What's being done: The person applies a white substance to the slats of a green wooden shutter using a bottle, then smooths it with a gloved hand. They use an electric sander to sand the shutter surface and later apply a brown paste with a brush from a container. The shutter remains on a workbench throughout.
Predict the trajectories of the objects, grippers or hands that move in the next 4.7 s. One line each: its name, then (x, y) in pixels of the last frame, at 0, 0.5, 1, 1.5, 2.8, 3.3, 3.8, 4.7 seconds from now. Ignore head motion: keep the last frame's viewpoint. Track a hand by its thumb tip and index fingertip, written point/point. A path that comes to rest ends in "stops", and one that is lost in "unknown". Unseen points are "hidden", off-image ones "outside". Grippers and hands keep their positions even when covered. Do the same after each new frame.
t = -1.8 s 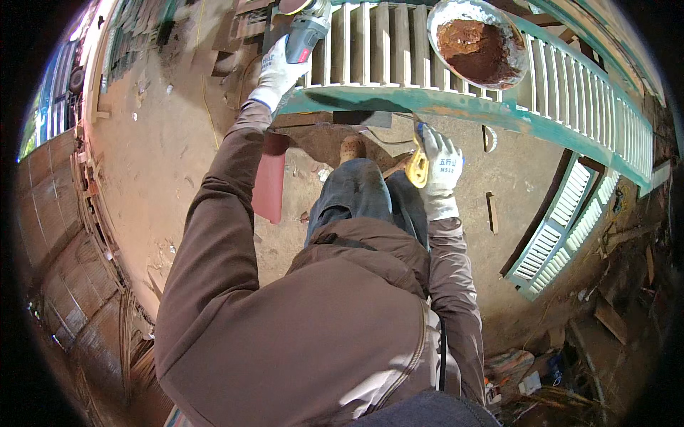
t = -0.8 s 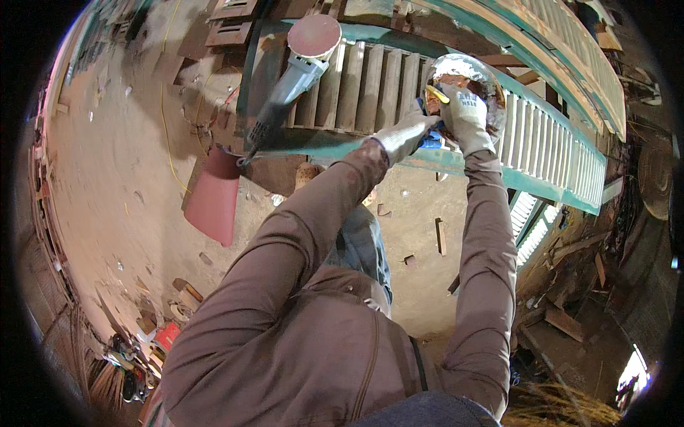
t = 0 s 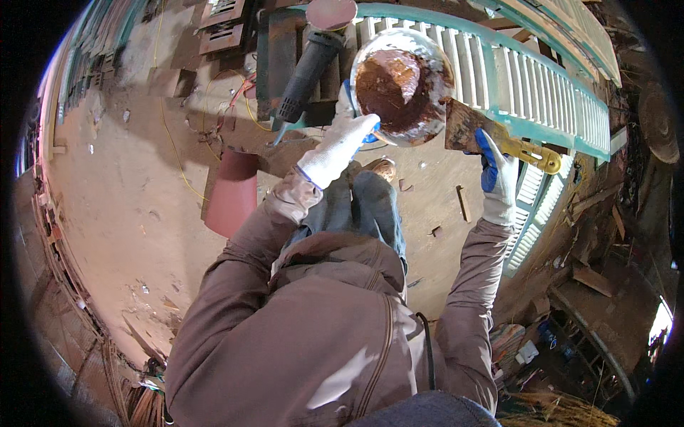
metal bowl of brown paste: (402, 88) (387, 105) (381, 111) (298, 91) (225, 93) (226, 88) (226, 86) (230, 83)
yellow-handled putty knife: (500, 140) (390, 120) (395, 129) (453, 164) (430, 135) (421, 138) (407, 141) (432, 143)
left hand: (375, 118)/(359, 89) (354, 143)/(335, 96) (347, 150)/(332, 100) (259, 137)/(262, 122) (197, 150)/(207, 136) (200, 147)/(207, 136) (199, 148)/(207, 133) (199, 141)/(211, 121)
right hand: (475, 135)/(478, 123) (391, 120)/(395, 97) (382, 134)/(394, 107) (435, 154)/(443, 143) (423, 134)/(430, 113) (411, 142)/(419, 121) (406, 142)/(413, 122) (429, 145)/(434, 126)

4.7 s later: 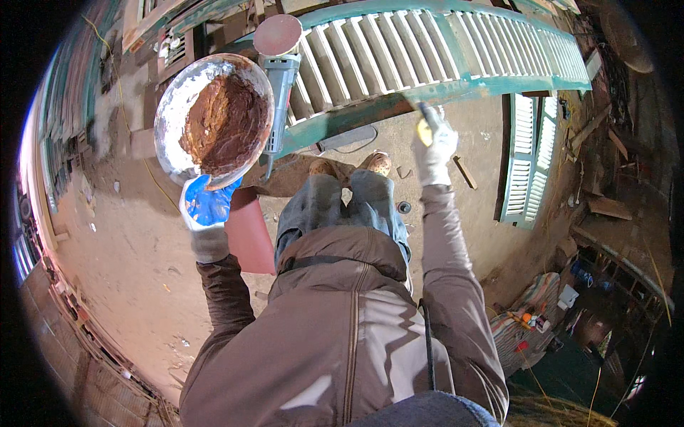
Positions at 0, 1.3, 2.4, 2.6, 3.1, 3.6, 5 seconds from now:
metal bowl of brown paste: (214, 121) (236, 124) (244, 125) (244, 126) (247, 127) (253, 123) (348, 115)
yellow-handled putty knife: (421, 123) (427, 148) (437, 146) (396, 161) (417, 149) (384, 179) (374, 106)
left hand: (199, 184)/(205, 162) (204, 193)/(208, 186) (196, 192)/(206, 190) (196, 191)/(208, 190) (204, 196)/(215, 188) (223, 205)/(228, 195) (317, 195)/(271, 111)
right hand: (419, 125)/(418, 105) (420, 142)/(421, 125) (428, 141)/(428, 124) (404, 155)/(401, 134) (419, 144)/(420, 122) (382, 163)/(382, 142) (353, 118)/(364, 78)

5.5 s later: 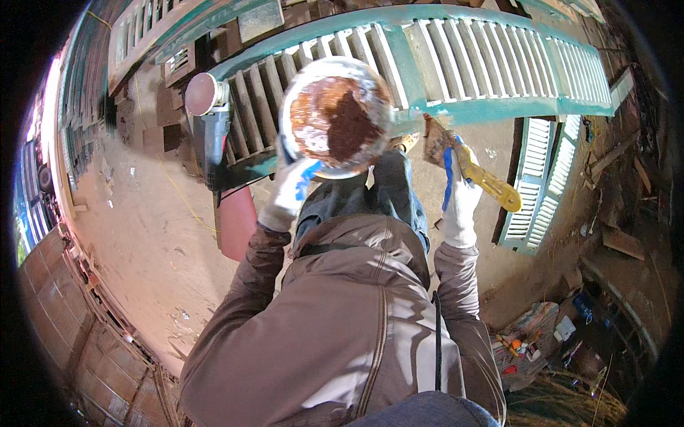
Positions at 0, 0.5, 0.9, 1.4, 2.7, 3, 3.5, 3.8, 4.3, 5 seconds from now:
metal bowl of brown paste: (336, 116) (279, 111) (280, 105) (273, 94) (274, 97) (273, 95) (282, 96) (286, 91) (292, 93) (291, 93)
yellow-handled putty knife: (470, 167) (389, 179) (392, 169) (423, 174) (444, 153) (450, 148) (441, 151) (462, 83) (390, 49) (432, 38)
left hand: (305, 158)/(292, 136) (261, 159)/(267, 152) (261, 150)/(269, 136) (264, 135)/(273, 115) (263, 139)/(271, 122) (262, 139)/(269, 124) (275, 146)/(283, 139) (276, 142)/(288, 133) (302, 150)/(301, 138) (304, 154)/(295, 139)
right hand: (446, 154)/(451, 140) (394, 164)/(394, 147) (397, 159)/(394, 143) (422, 165)/(424, 146) (434, 145)/(439, 128) (444, 140)/(447, 121) (437, 149)/(433, 132) (442, 77)/(446, 69) (396, 46)/(397, 38) (415, 31)/(406, 15)

